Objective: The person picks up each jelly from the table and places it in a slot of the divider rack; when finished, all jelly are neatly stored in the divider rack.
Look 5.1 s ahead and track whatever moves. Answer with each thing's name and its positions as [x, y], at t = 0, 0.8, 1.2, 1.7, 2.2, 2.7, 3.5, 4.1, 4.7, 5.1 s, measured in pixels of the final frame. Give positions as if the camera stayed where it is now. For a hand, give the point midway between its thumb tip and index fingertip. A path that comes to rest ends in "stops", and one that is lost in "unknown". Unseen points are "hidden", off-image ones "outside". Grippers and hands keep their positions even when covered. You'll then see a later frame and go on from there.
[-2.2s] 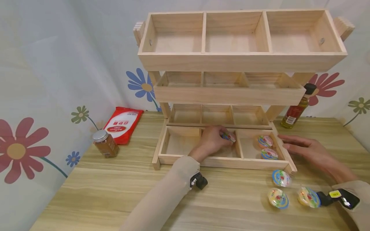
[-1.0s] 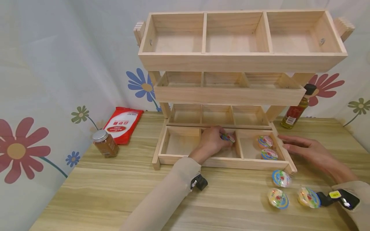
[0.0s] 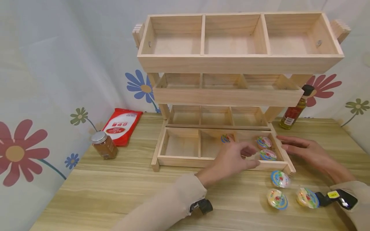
yellow jelly cup: [277, 200] [277, 200] [277, 200] [278, 200] [278, 199] [278, 200] [278, 200] [276, 198] [265, 180] [251, 164]
left hand: [252, 156] [272, 185] [270, 191] [269, 196] [271, 197] [272, 198] [273, 200] [271, 198] [259, 179] [247, 164]

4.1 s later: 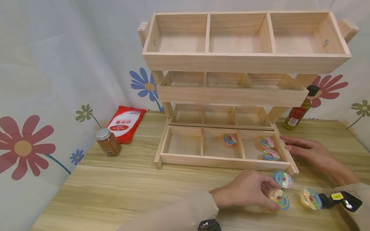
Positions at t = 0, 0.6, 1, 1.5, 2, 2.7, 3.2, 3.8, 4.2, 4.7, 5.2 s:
yellow jelly cup: [279, 199] [267, 180] [254, 164] [241, 149] [234, 148] [233, 149] stops
left hand: [273, 198] [262, 179] [249, 164] [237, 149] [230, 148] [228, 149] [227, 149] [227, 150] [227, 150] [228, 150] [224, 147]

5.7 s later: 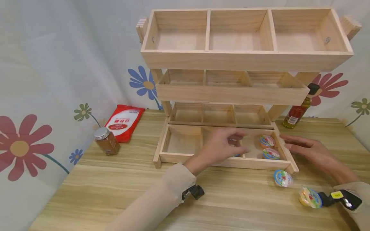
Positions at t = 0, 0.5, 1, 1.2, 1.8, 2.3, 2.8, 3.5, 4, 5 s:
white jelly cup with blue-rimmed lid: [283, 178] [283, 178] [283, 178] [283, 177] [283, 178] [284, 179] [283, 180] [283, 180] [281, 179] [237, 154]
left hand: [243, 143] [274, 164] [285, 173] [285, 173] [283, 175] [281, 178] [281, 179] [281, 179] [278, 178] [235, 155]

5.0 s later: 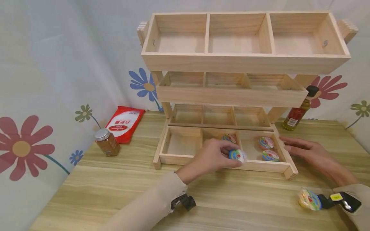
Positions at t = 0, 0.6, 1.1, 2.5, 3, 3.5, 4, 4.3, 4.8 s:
white jelly cup with blue-rimmed lid: [237, 156] [211, 137] [196, 129] [191, 134] stops
left hand: [235, 156] [208, 136] [194, 128] [191, 134] stops

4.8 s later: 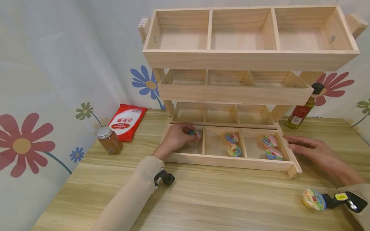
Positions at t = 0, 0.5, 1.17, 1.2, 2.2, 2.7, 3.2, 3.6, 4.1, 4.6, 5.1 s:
left hand: [193, 133] [189, 129] [214, 134] [217, 135] [280, 169] [297, 176] [308, 188] [308, 193] [308, 196] stops

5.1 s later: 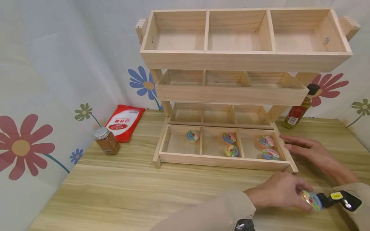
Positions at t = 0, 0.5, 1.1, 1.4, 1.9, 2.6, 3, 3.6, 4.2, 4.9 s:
yellow jelly cup: [311, 201] [311, 202] [302, 199] [280, 187] [250, 168] [210, 147] [197, 139] [188, 139] [189, 142] [190, 145]
left hand: [306, 198] [306, 198] [298, 197] [277, 185] [246, 167] [208, 146] [195, 139] [186, 139] [186, 142] [188, 145]

